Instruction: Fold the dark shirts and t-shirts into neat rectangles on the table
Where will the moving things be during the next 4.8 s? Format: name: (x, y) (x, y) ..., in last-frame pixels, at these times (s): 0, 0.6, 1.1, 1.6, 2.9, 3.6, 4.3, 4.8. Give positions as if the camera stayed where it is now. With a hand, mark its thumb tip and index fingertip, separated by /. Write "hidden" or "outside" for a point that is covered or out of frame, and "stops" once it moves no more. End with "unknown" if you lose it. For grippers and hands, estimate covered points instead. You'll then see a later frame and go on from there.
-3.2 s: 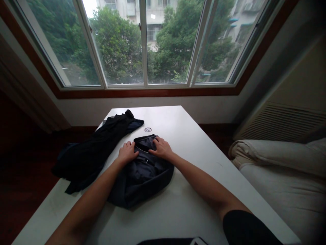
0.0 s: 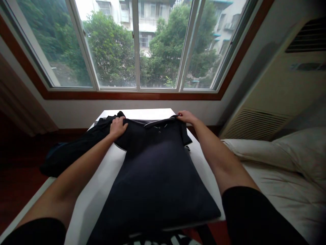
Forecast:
dark navy polo shirt with white trim: (155, 170) (154, 164) (154, 158) (157, 159) (159, 164) (155, 159) (153, 158) (156, 161)
left hand: (127, 125)/(126, 120) (148, 142)/(146, 136) (149, 141)/(148, 135) (164, 207)/(174, 186) (133, 135)/(130, 131) (151, 133)/(149, 128) (144, 129)/(141, 126) (149, 131)/(148, 127)
right hand: (177, 119)/(177, 118) (160, 137)/(162, 132) (165, 131)/(164, 129) (176, 140)/(174, 139) (191, 131)/(192, 130) (157, 131)/(158, 127) (155, 130)/(158, 125) (172, 128)/(171, 126)

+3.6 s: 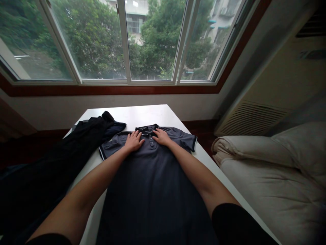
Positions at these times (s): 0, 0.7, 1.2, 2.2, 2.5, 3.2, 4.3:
dark navy polo shirt with white trim: (150, 174) (148, 172) (152, 177) (160, 176) (157, 179) (155, 186) (154, 190)
left hand: (144, 139)/(141, 133) (135, 134)/(131, 130) (142, 138)/(141, 132) (181, 146)/(177, 137) (160, 137)/(160, 138) (179, 150)/(176, 142) (147, 144)/(145, 137)
right hand: (152, 137)/(153, 131) (149, 135)/(153, 128) (170, 132)/(169, 129) (179, 127)/(179, 126) (180, 135)/(179, 136) (225, 222)/(211, 193) (195, 169)/(191, 165)

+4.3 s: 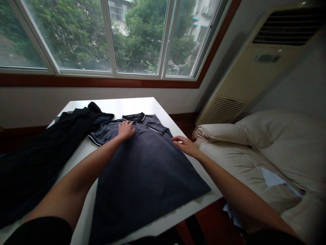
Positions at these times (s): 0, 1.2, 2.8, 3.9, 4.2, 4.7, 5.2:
dark navy polo shirt with white trim: (143, 163) (144, 152) (141, 155) (141, 155) (141, 155) (139, 152) (138, 150)
left hand: (135, 129)/(133, 124) (120, 121)/(118, 118) (119, 118)/(119, 116) (122, 131)/(121, 126) (114, 134)/(115, 130) (115, 132)/(115, 132) (109, 131)/(109, 133)
right hand: (173, 142)/(171, 141) (154, 121)/(156, 118) (120, 128)/(121, 121) (128, 119)/(127, 121) (132, 121)/(132, 123) (116, 119)/(117, 115) (118, 115)/(113, 114)

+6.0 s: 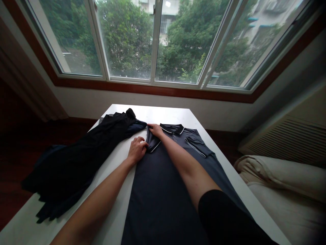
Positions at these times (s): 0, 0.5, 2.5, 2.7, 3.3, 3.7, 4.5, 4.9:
dark navy polo shirt with white trim: (168, 174) (169, 176) (183, 180) (186, 182) (180, 185) (176, 183) (175, 180) (176, 186)
left hand: (145, 147)/(148, 147) (151, 150)/(148, 141) outside outside outside outside outside (165, 157)/(167, 155)
right hand: (150, 129)/(147, 124) (147, 136)/(145, 130) (199, 135)/(199, 134) (199, 131)/(199, 130) (188, 125)/(190, 122) (180, 126)/(181, 123) (174, 135)/(177, 128) (179, 147)/(176, 147)

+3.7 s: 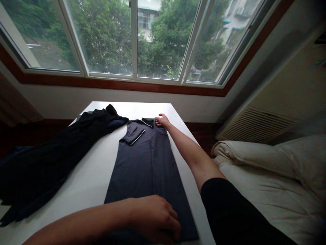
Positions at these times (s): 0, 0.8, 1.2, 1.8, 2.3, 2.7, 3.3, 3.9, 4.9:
dark navy polo shirt with white trim: (148, 165) (148, 163) (149, 168) (150, 167) (149, 167) (152, 166) (163, 167) stops
left hand: outside/(176, 242) (183, 232)/(194, 212) (140, 144)/(142, 144) unknown
right hand: (158, 118)/(159, 116) (152, 127)/(155, 120) (154, 135)/(152, 136) (102, 239)/(102, 214) outside/(109, 220) (120, 227)/(129, 221) (163, 227)/(157, 223) (164, 233)/(163, 233) (164, 217)/(160, 210)

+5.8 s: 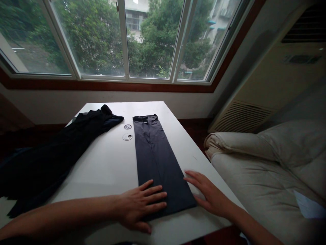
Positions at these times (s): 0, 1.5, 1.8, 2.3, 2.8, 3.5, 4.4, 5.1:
dark navy polo shirt with white trim: (156, 159) (159, 213) (159, 178) (152, 167) (153, 169) (149, 155) stops
left hand: (151, 236)/(169, 210) outside (140, 144)/(140, 148) (135, 141)/(133, 136) (141, 147)/(142, 142) (143, 144)/(142, 136) (159, 162)/(159, 152) (139, 197)/(147, 176)

